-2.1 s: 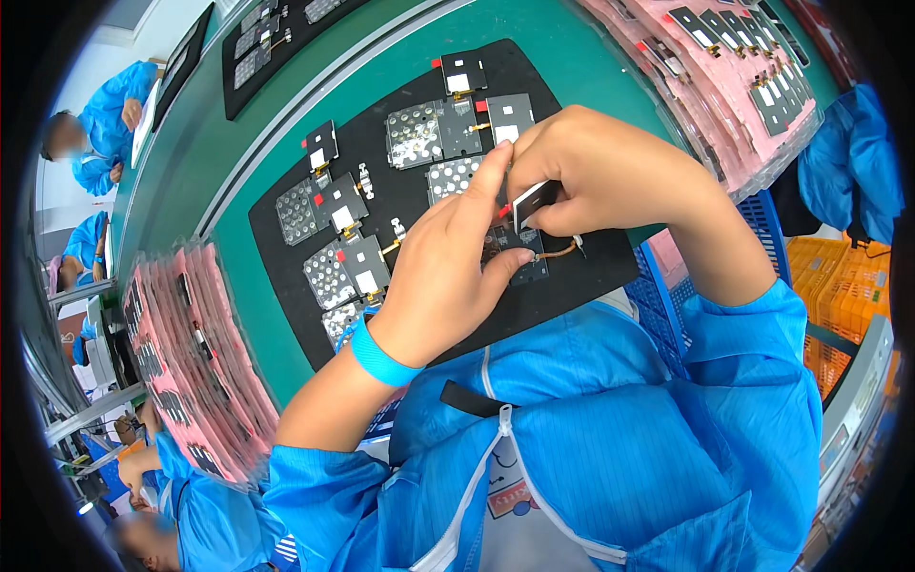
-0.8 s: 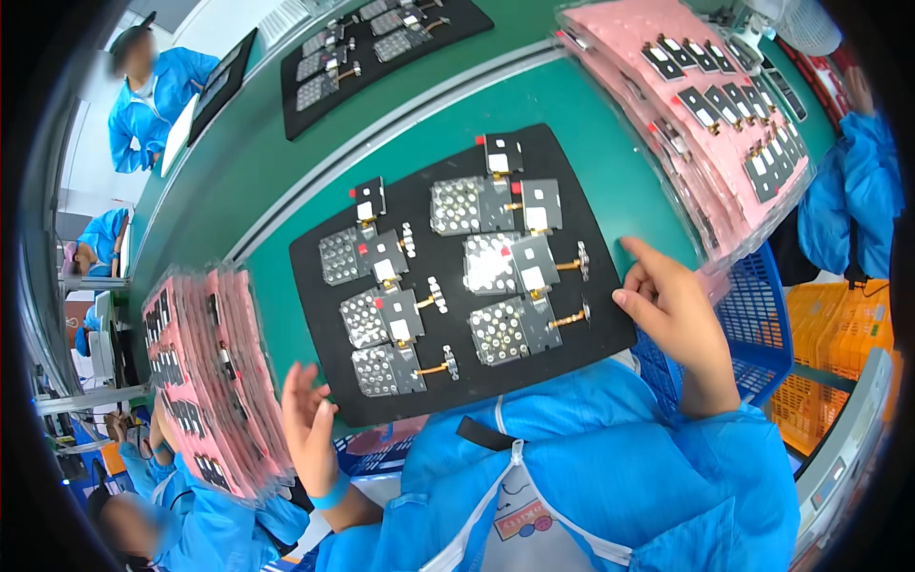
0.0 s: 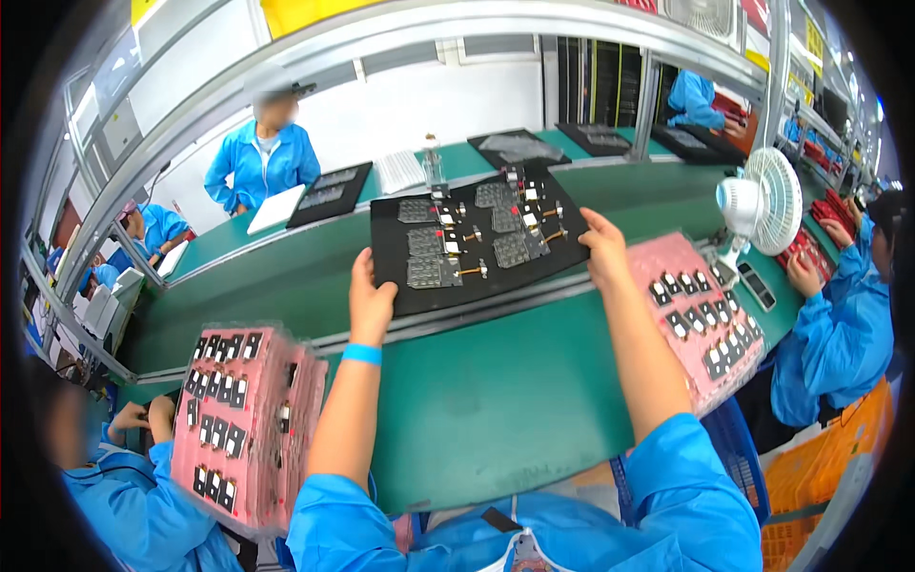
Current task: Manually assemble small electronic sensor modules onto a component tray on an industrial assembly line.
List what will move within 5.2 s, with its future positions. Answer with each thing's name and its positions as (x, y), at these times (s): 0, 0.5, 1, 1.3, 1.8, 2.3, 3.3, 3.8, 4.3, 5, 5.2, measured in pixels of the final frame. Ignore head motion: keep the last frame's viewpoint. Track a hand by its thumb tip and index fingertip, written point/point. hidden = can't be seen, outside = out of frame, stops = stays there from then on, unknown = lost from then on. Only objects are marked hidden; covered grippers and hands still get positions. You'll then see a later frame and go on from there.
black foam component tray: (479, 240) (481, 232) (481, 235) (485, 231) (492, 232) (496, 230) (513, 226) (523, 226) (524, 222) (532, 224) (535, 223)
left hand: (388, 286)/(367, 249) (414, 266)/(404, 243) (413, 270)/(390, 258) (421, 310)/(397, 289) (422, 312)/(403, 290) (451, 332)/(453, 325) (446, 335)/(448, 313) (445, 335)/(446, 301) (436, 333)/(438, 302) (433, 319)/(430, 291) (419, 312)/(413, 288)
right hand: (579, 236)/(578, 207) (562, 235)/(564, 223) (548, 243)/(553, 223) (548, 243)/(553, 223) (538, 241)/(544, 221) (530, 242)/(530, 226) (523, 244)/(522, 234) (527, 243)/(524, 234) (522, 243)/(520, 232) (533, 243)/(538, 224) (539, 243)/(560, 223)

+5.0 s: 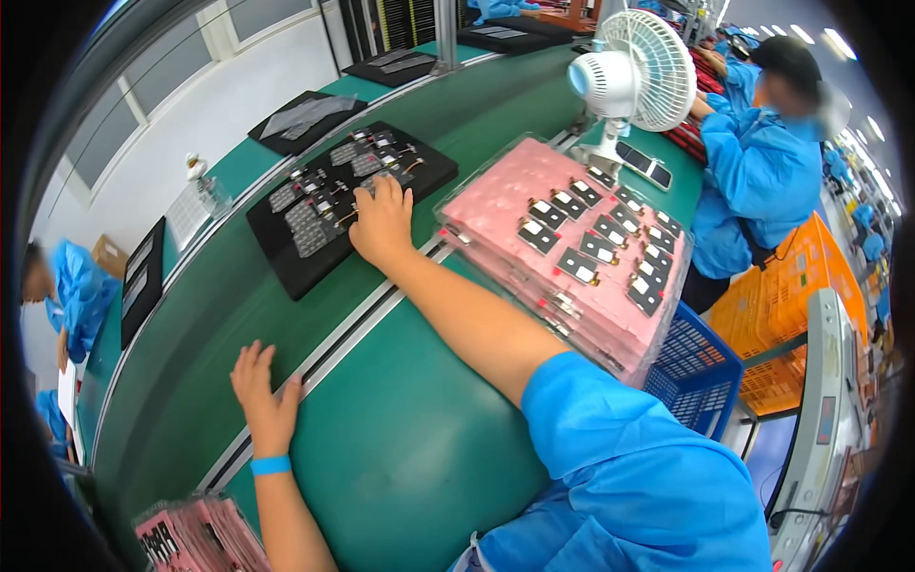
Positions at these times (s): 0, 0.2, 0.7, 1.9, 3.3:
black foam component tray: (347, 200) (351, 197) (357, 193) (425, 147) (425, 147)
right hand: (360, 222)/(356, 196) (367, 217)/(382, 181) (363, 218)/(380, 181) (652, 225)/(638, 205) (471, 204)/(455, 170)

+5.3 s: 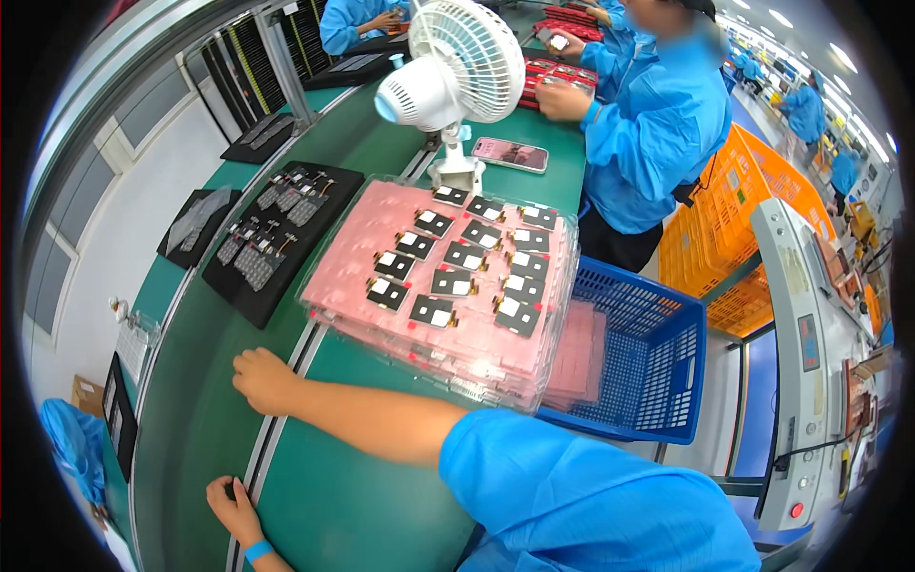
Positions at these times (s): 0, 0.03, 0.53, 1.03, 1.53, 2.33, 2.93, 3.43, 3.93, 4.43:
left hand: (232, 482)/(227, 480) (231, 481)/(226, 480) (229, 483)/(227, 482) (236, 477)/(233, 472) (247, 474)/(240, 463) (241, 478)/(216, 458) (238, 477)/(200, 455) (243, 477)/(212, 453) (245, 476)/(227, 456) (245, 476)/(229, 456)
right hand: (252, 392)/(249, 387) (250, 394)/(248, 389) (246, 389)/(244, 384) (253, 389)/(250, 383) (265, 405)/(255, 394) (260, 412)/(238, 383) (247, 411)/(225, 376) (261, 417)/(244, 397) (264, 415)/(254, 397) (261, 407)/(254, 388)

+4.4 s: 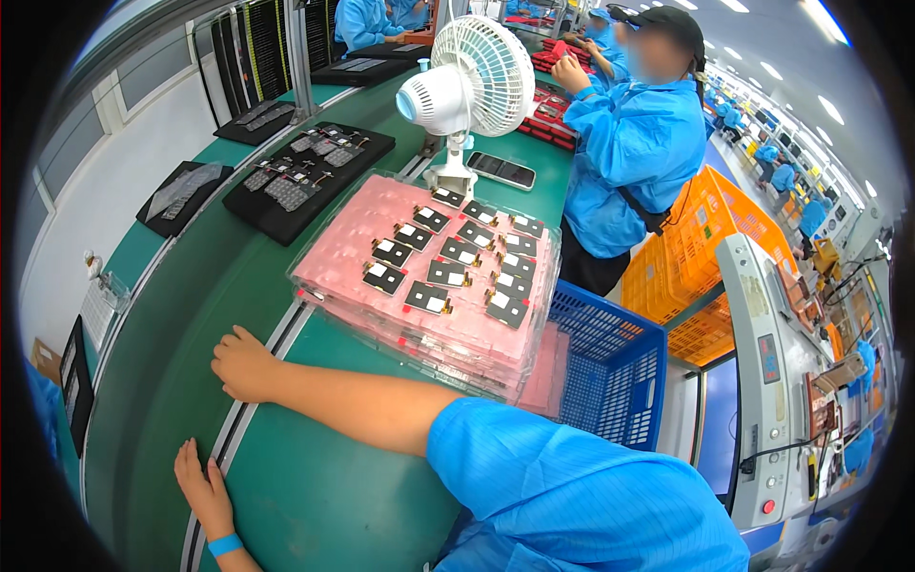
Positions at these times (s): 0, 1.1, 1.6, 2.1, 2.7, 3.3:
right hand: (229, 391)/(223, 370) (232, 383)/(223, 361) (236, 377)/(228, 356) (238, 367)/(231, 342) (243, 352)/(232, 336) (234, 363)/(222, 353)

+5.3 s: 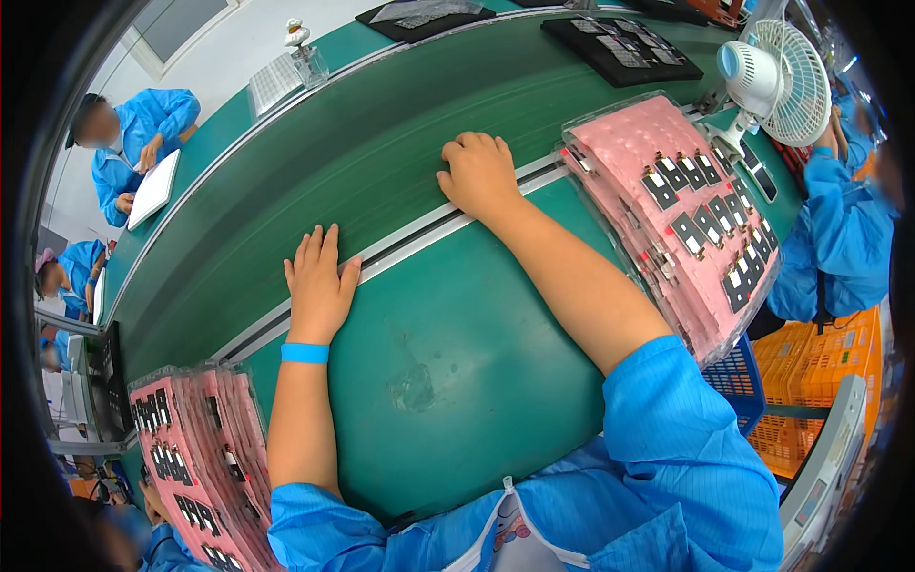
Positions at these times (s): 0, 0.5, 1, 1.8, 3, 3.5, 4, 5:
right hand: (444, 173)/(449, 158) (451, 170)/(460, 152) (462, 165)/(472, 147) (457, 161)/(439, 153) (465, 162)/(461, 158) (476, 165)/(456, 157) (474, 153)/(466, 151) (474, 154)/(465, 151)

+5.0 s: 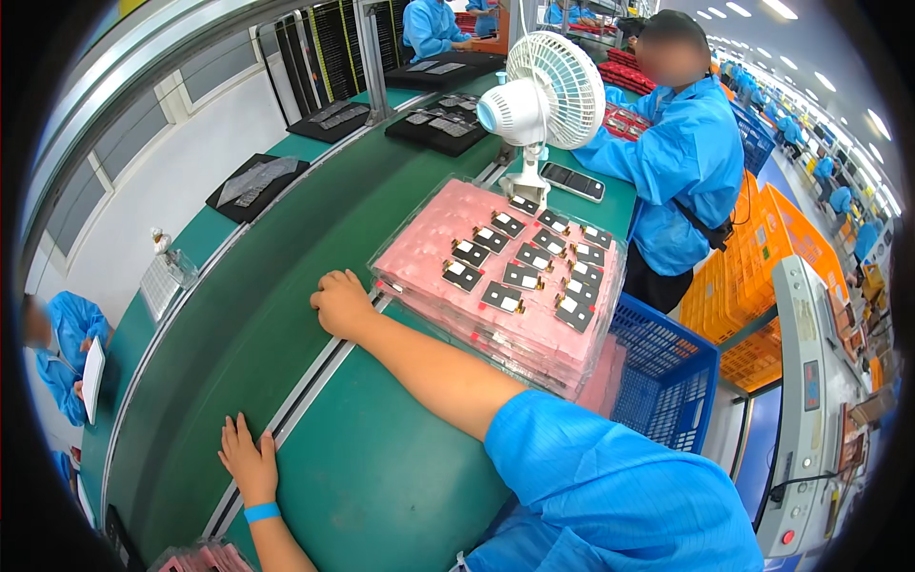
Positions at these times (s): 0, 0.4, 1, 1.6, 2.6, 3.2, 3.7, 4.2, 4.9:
right hand: (325, 309)/(318, 308) (322, 305)/(318, 301) (319, 310)/(314, 304) (311, 330)/(307, 296) (311, 333)/(306, 290) (311, 333)/(308, 296) (311, 332)/(309, 301) (315, 326)/(309, 295) (324, 315)/(310, 290)

